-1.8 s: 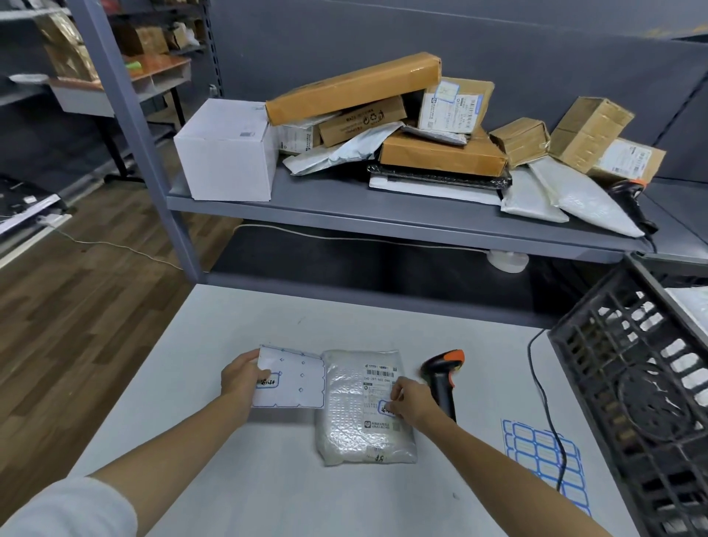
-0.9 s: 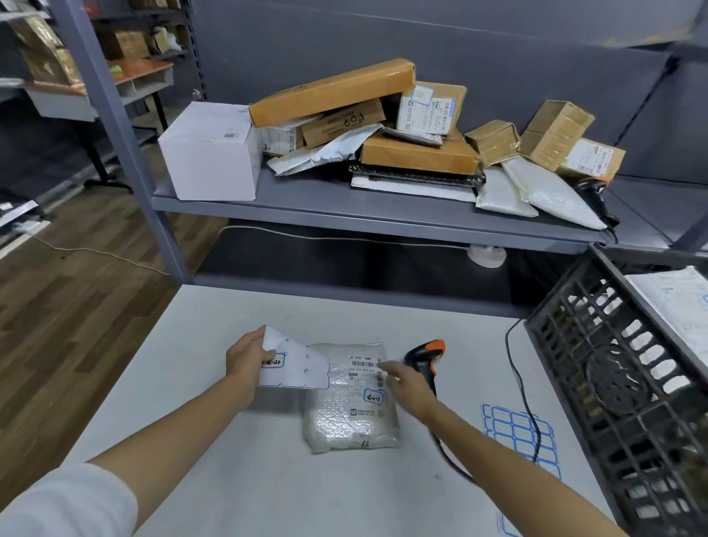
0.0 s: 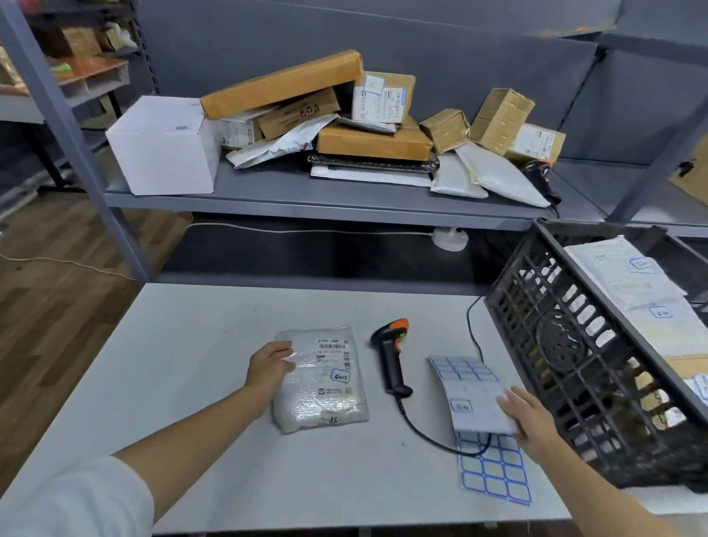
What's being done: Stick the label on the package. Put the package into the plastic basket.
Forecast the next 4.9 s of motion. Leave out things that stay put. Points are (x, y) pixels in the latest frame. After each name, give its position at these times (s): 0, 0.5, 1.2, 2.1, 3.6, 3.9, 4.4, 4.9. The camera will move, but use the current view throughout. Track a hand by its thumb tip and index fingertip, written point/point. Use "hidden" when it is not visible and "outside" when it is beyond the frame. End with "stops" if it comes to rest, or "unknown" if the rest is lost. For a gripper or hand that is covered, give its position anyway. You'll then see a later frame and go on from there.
white bubble-wrap package: (320, 379) (320, 378) (321, 380) (314, 330) (682, 371) (702, 338) (701, 289) (662, 273)
partly used sheet of blue labels: (473, 395) (485, 425) stops
small blue-bordered label: (341, 376) (341, 376) (341, 376) (342, 328) outside outside outside (707, 274)
small blue-bordered label: (461, 406) (469, 451) stops
left hand: (292, 368)/(292, 347) (288, 379)/(284, 363) (299, 381)/(288, 385) (283, 346)/(272, 332) (700, 408)/(639, 367) outside/(667, 326) (695, 284)/(650, 266) (646, 245)/(625, 230)
right hand: (499, 403)/(510, 394) (500, 421)/(515, 413) (345, 368)/(354, 355) (391, 321)/(396, 296) outside outside outside outside

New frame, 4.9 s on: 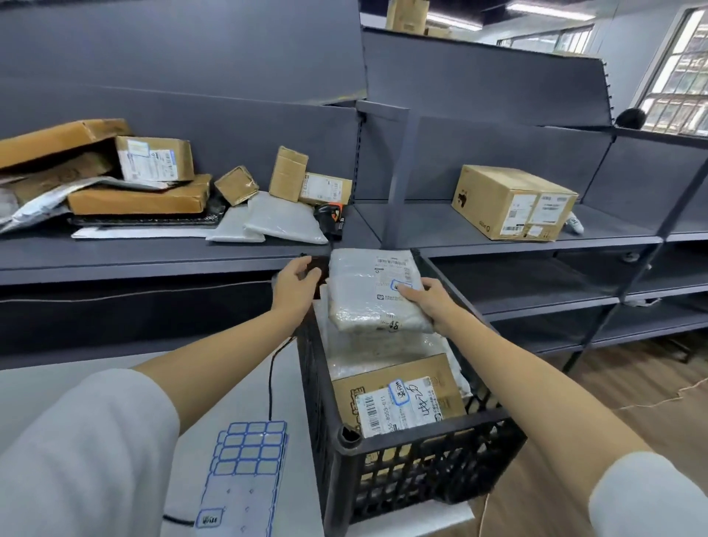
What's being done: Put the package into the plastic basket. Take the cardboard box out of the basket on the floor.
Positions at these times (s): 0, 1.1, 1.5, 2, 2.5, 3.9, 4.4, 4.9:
white bubble-wrap package: (376, 290) (374, 306) stops
small blue-bordered label: (400, 286) (396, 314) stops
left hand: (316, 267)/(310, 256) (212, 386)/(185, 366) outside outside unknown
right hand: (395, 289)/(408, 287) (281, 311)/(278, 286) (81, 507)/(65, 467) outside outside outside outside outside

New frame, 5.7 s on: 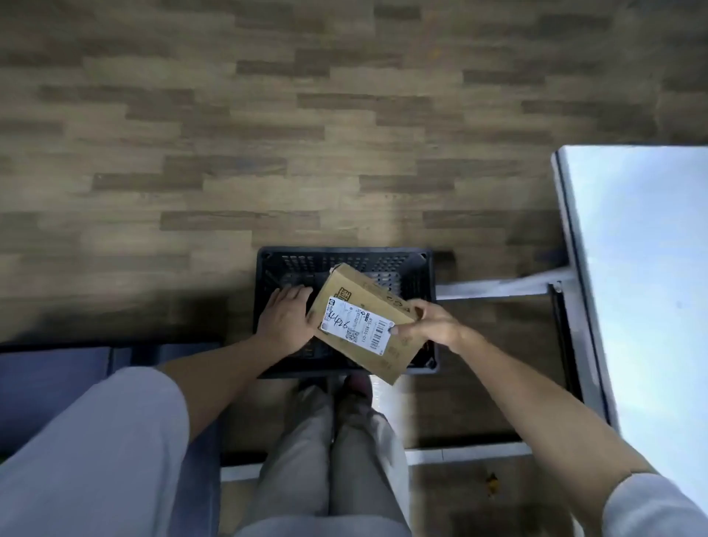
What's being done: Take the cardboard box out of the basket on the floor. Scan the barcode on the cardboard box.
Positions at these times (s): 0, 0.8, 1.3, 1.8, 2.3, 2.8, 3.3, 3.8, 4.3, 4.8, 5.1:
flat brown cardboard box with shipping label: (366, 323) (657, 238) outside outside outside outside outside outside outside outside outside
left hand: (315, 304)/(309, 281) (499, 231)/(498, 176) outside outside outside outside outside outside outside outside outside
right hand: (390, 333)/(396, 310) outside/(668, 310) outside outside outside outside outside outside outside outside outside

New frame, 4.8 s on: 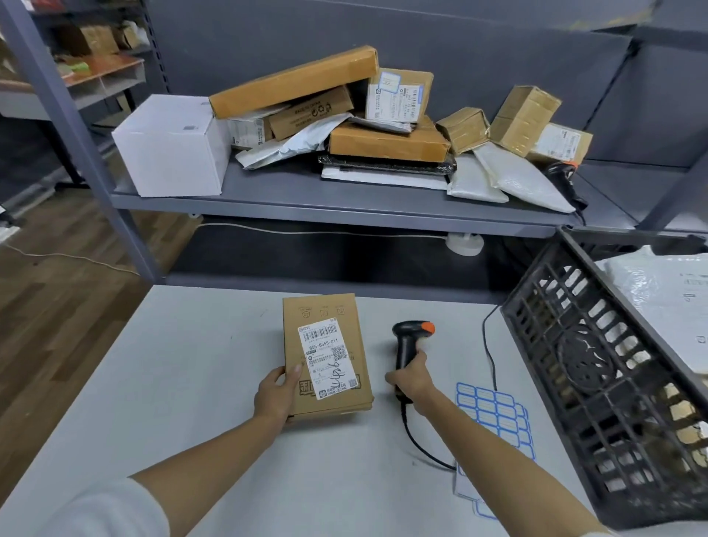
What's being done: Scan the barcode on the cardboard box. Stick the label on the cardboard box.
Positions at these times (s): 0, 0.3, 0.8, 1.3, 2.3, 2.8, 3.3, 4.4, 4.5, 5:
partly used sheet of blue labels: (487, 437) (487, 437) (487, 437) (487, 437) (487, 437) (483, 436) (489, 443) (488, 421) (477, 397) (363, 354)
flat brown cardboard box with shipping label: (326, 355) (335, 356) (330, 357) (332, 354) (303, 383) (330, 385) (321, 433) stops
black and orange barcode scanner: (408, 349) (393, 346) (377, 365) (380, 361) (373, 353) stops
small blue-bordered label: (465, 476) (465, 476) (465, 476) (465, 476) (465, 476) (465, 476) (465, 476) (470, 454) (459, 430) (342, 395)
left hand: (298, 363)/(288, 365) (310, 363)/(298, 365) (309, 364)/(296, 366) (309, 362)/(296, 363) (275, 385)/(276, 397) (299, 387)/(300, 401) (291, 422)/(288, 435) (281, 424)/(276, 414) (283, 415)/(278, 405) (343, 348)/(345, 348)
right hand: (388, 379)/(412, 352) (379, 368)/(384, 357) (366, 373)/(372, 381) (368, 368)/(375, 380) (370, 389)/(389, 357) (477, 416)/(491, 412) (490, 442)/(524, 447) (503, 411)/(509, 418) (491, 387)/(500, 390) (384, 342)/(392, 341)

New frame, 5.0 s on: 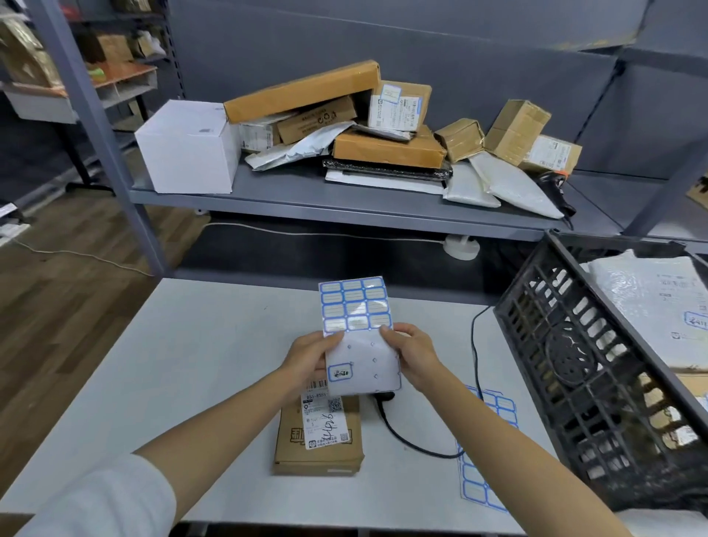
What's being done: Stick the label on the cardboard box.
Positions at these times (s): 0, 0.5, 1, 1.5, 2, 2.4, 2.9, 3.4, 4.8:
partly used sheet of blue labels: (360, 334) (323, 337) (319, 345) (301, 342) (255, 344) (255, 345) (253, 348) (259, 354) (482, 342)
small blue-bordered label: (340, 372) (313, 365) (312, 371) (323, 367) (344, 394) (335, 393) (335, 393) (336, 393) hidden
left hand: (341, 334)/(344, 335) (315, 337)/(322, 330) (313, 343)/(319, 339) (291, 343)/(295, 337) (238, 345)/(241, 339) (238, 348)/(242, 342) (236, 351)/(241, 344) (242, 355)/(247, 347) (395, 368)/(396, 362)
right hand: (379, 330)/(387, 330) (325, 365)/(319, 348) (328, 369)/(321, 363) (334, 373)/(331, 369) (352, 392)/(356, 391) (344, 393)/(345, 391) (349, 389)/(338, 382) (367, 394)/(347, 383) (508, 346)/(508, 350)

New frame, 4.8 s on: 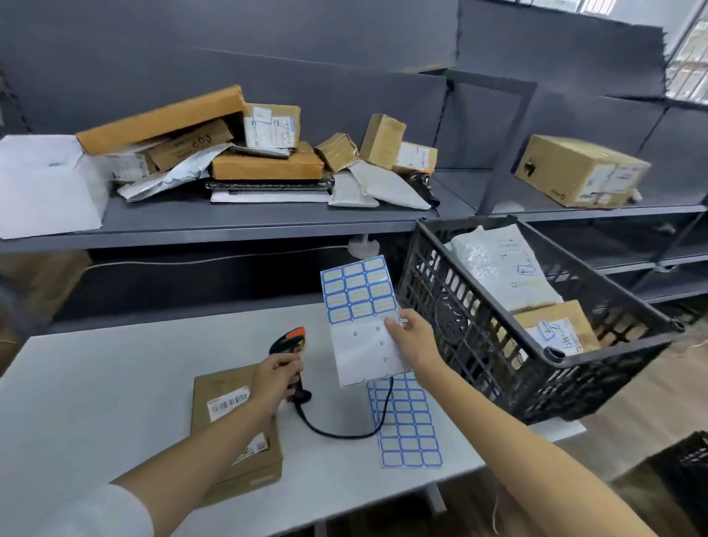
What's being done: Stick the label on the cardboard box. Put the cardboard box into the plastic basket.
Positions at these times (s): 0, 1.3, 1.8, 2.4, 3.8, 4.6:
partly used sheet of blue labels: (364, 320) (408, 408) stops
flat brown cardboard box with shipping label: (234, 430) (235, 429) (236, 429) (261, 335) (540, 249) (512, 261)
small blue-bordered label: hidden (257, 408) (257, 408) (279, 318) (543, 233) (518, 250)
left hand: (297, 364)/(299, 359) (222, 413)/(188, 410) (224, 430)/(207, 439) (239, 339)/(229, 340) (480, 237)/(477, 244) (411, 298)/(395, 295)
right hand: (388, 319)/(387, 322) (340, 360)/(340, 341) (307, 360)/(307, 342) (342, 319)/(342, 302) (563, 240)/(548, 250) (536, 253)/(544, 254)

